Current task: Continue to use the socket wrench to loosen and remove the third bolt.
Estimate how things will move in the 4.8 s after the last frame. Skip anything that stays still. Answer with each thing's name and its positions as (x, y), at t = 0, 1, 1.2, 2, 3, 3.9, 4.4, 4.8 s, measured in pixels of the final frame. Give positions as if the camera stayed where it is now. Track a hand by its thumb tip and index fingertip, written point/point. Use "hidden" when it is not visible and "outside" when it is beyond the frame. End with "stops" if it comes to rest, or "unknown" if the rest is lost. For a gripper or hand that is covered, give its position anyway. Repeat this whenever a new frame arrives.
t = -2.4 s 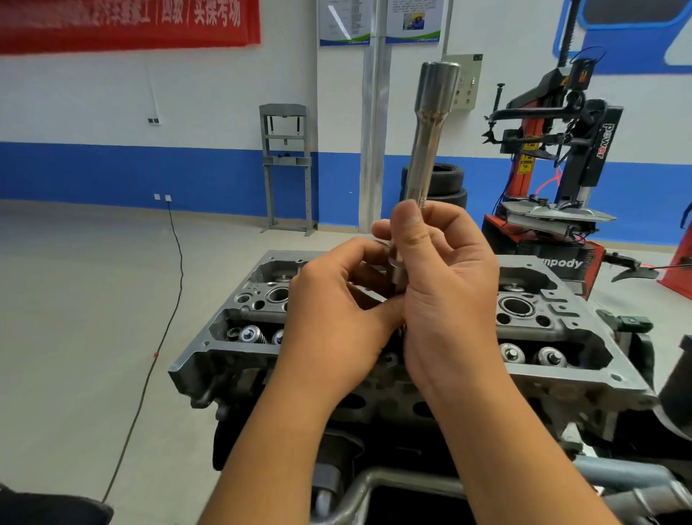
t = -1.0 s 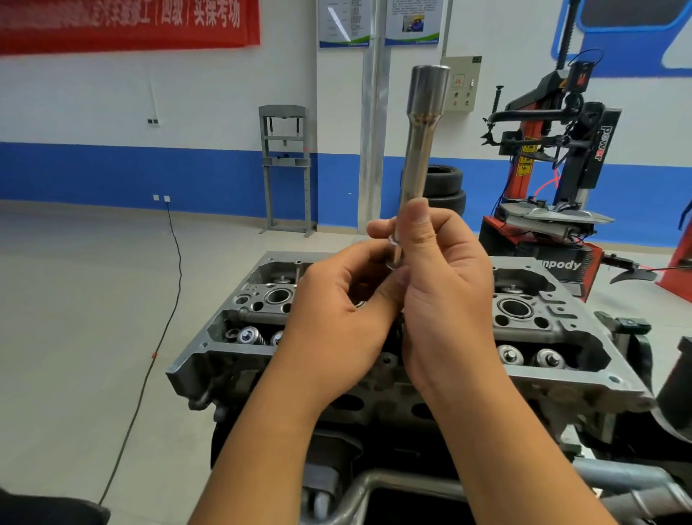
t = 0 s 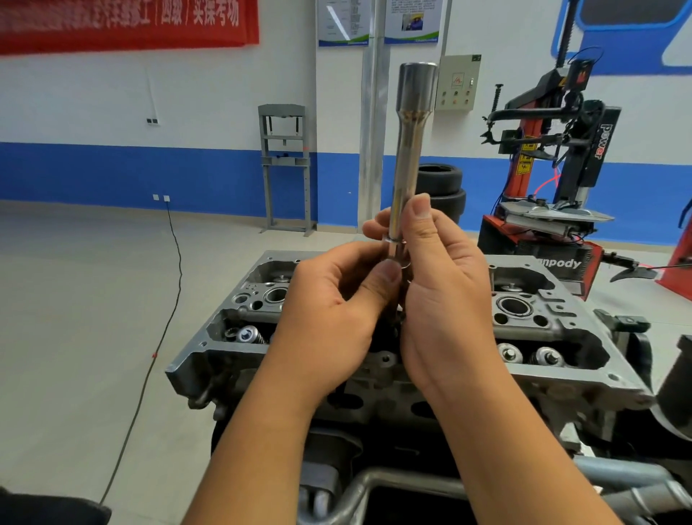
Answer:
chrome socket extension bar with bit: (403, 189) (386, 191) (395, 190) (410, 191) (412, 192) (398, 194) (401, 191) (407, 190)
left hand: (401, 261)/(411, 249) (398, 276)/(392, 252) (385, 267)/(410, 242) (404, 293)/(399, 275) (390, 329)/(385, 336) (378, 259)/(401, 256) (397, 249)/(422, 248) (399, 261)/(422, 251)
right hand: (415, 203)/(381, 223) (375, 221)/(374, 230) (402, 209)/(370, 229) (396, 208)/(378, 226) (404, 201)/(391, 227) (416, 204)/(388, 222) (409, 198)/(368, 222) (415, 200)/(377, 221)

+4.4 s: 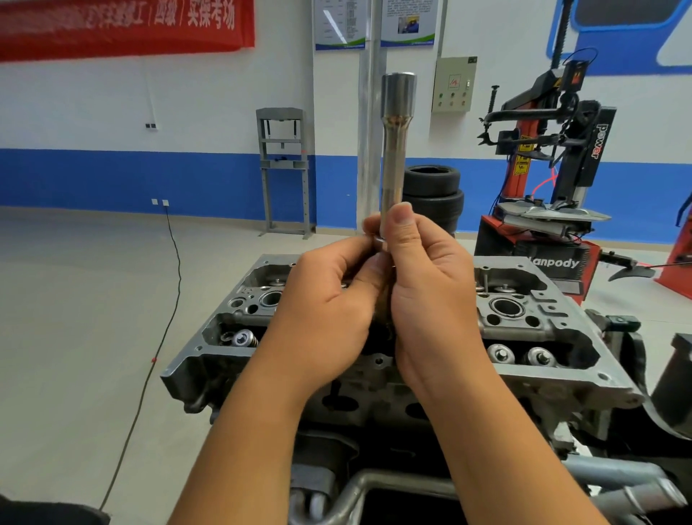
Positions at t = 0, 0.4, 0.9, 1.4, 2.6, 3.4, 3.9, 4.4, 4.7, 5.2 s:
left hand: (388, 252)/(413, 251) (391, 263)/(414, 253) (384, 262)/(409, 253) (387, 271)/(405, 249) (386, 271)/(410, 245) (401, 283)/(397, 255) (400, 282)/(399, 247) (400, 282)/(400, 246) (392, 281)/(400, 246) (399, 280)/(399, 252)
right hand: (398, 202)/(359, 226) (404, 204)/(368, 224) (408, 203)/(367, 227) (418, 201)/(371, 227) (392, 204)/(375, 222) (389, 207)/(385, 226) (387, 213)/(381, 229) (392, 210)/(380, 226) (393, 207)/(371, 224) (389, 206)/(377, 227)

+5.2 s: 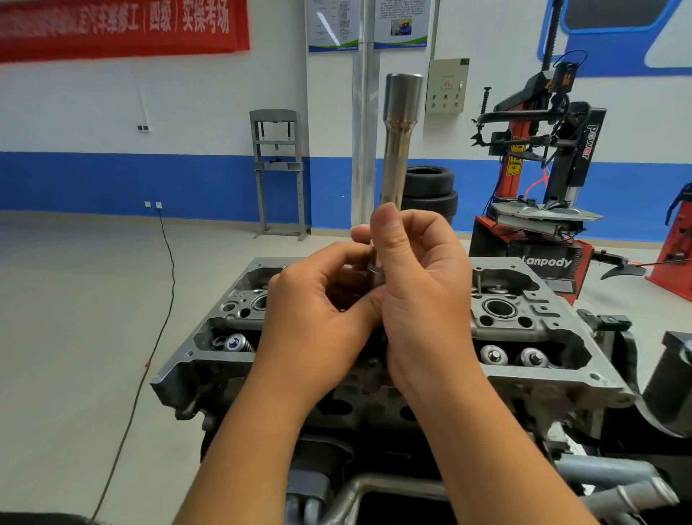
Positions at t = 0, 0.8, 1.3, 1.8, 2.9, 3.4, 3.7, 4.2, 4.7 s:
left hand: (392, 283)/(391, 254) (389, 280)/(388, 257) (385, 282)/(389, 250) (386, 278)/(401, 256) (380, 271)/(384, 256) (358, 298)/(368, 299) (365, 327)/(378, 326) (403, 283)/(390, 259) (377, 281)/(380, 277)
right hand: (379, 209)/(369, 230) (398, 204)/(364, 229) (369, 209)/(361, 234) (389, 206)/(369, 231) (392, 200)/(355, 228) (362, 223)/(368, 209) (369, 226)/(375, 223) (352, 230)/(365, 214) (354, 240)/(373, 242)

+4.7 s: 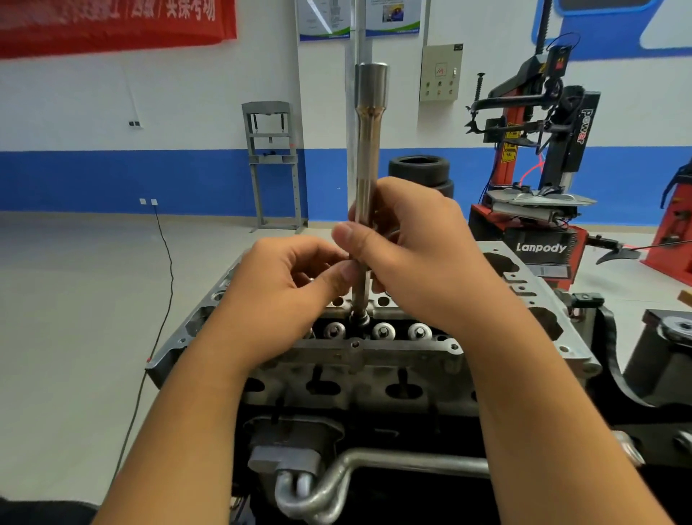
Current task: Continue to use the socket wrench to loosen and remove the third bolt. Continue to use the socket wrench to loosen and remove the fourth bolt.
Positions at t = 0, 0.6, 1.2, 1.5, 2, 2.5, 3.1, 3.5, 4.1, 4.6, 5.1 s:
chrome socket extension bar with bit: (365, 189) (361, 152) outside outside hidden hidden hidden hidden hidden outside (218, 220)
long dark head bolt: (360, 320) (361, 318) (374, 250) (422, 269) hidden hidden hidden hidden hidden hidden hidden
left hand: (358, 266)/(362, 262) (356, 302)/(368, 290) (352, 197)/(366, 171) (402, 174)/(416, 154) unknown
right hand: (334, 227)/(353, 228) (334, 196)/(357, 207) outside/(396, 18) outside/(574, 7) unknown

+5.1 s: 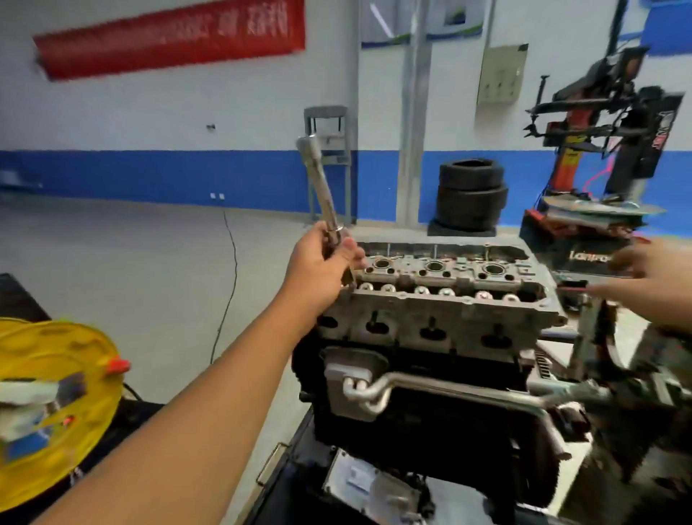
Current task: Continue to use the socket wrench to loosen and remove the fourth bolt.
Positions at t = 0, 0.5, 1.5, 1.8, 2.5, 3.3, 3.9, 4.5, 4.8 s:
chrome socket extension bar with bit: (328, 211) (330, 216) (314, 217) (325, 221) (327, 221) (315, 219) (330, 221) stops
red-handled ratchet wrench: (578, 287) outside (433, 270) (418, 261) (414, 254) (414, 253) (407, 256) (404, 238) (404, 244)
left hand: (349, 239)/(351, 240) (351, 242)/(350, 241) (324, 223)/(330, 234) (335, 228)/(336, 236) (336, 230)/(340, 239) (325, 224)/(329, 226) (352, 236)/(338, 233) (340, 238)/(349, 233) (341, 237)/(347, 232)
right hand: (570, 285)/(589, 277) outside (398, 184)/(404, 180) (386, 186)/(402, 174) (375, 188)/(390, 159) (372, 192)/(385, 158) (364, 197)/(375, 161) (349, 177)/(355, 136) (345, 186)/(347, 147)

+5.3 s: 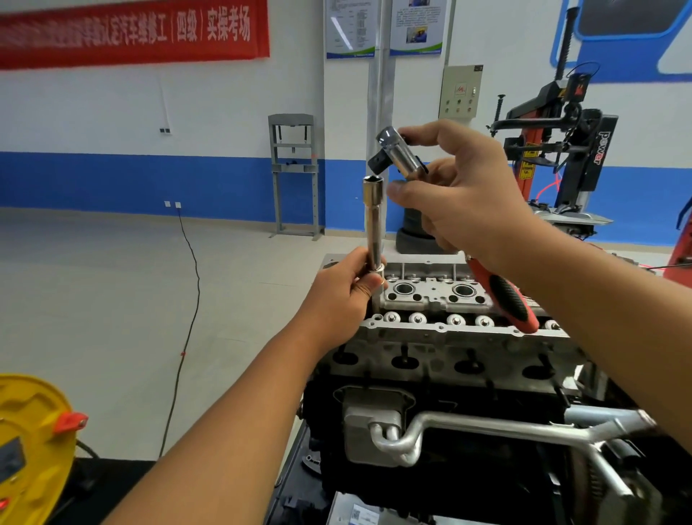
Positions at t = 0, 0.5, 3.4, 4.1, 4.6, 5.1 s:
red-handled ratchet wrench: (469, 254) (427, 167) hidden hidden hidden hidden
left hand: (373, 270)/(386, 267) (379, 274)/(391, 271) (334, 293)/(366, 281) unknown
right hand: (390, 184)/(395, 138) (405, 186)/(382, 146) unknown

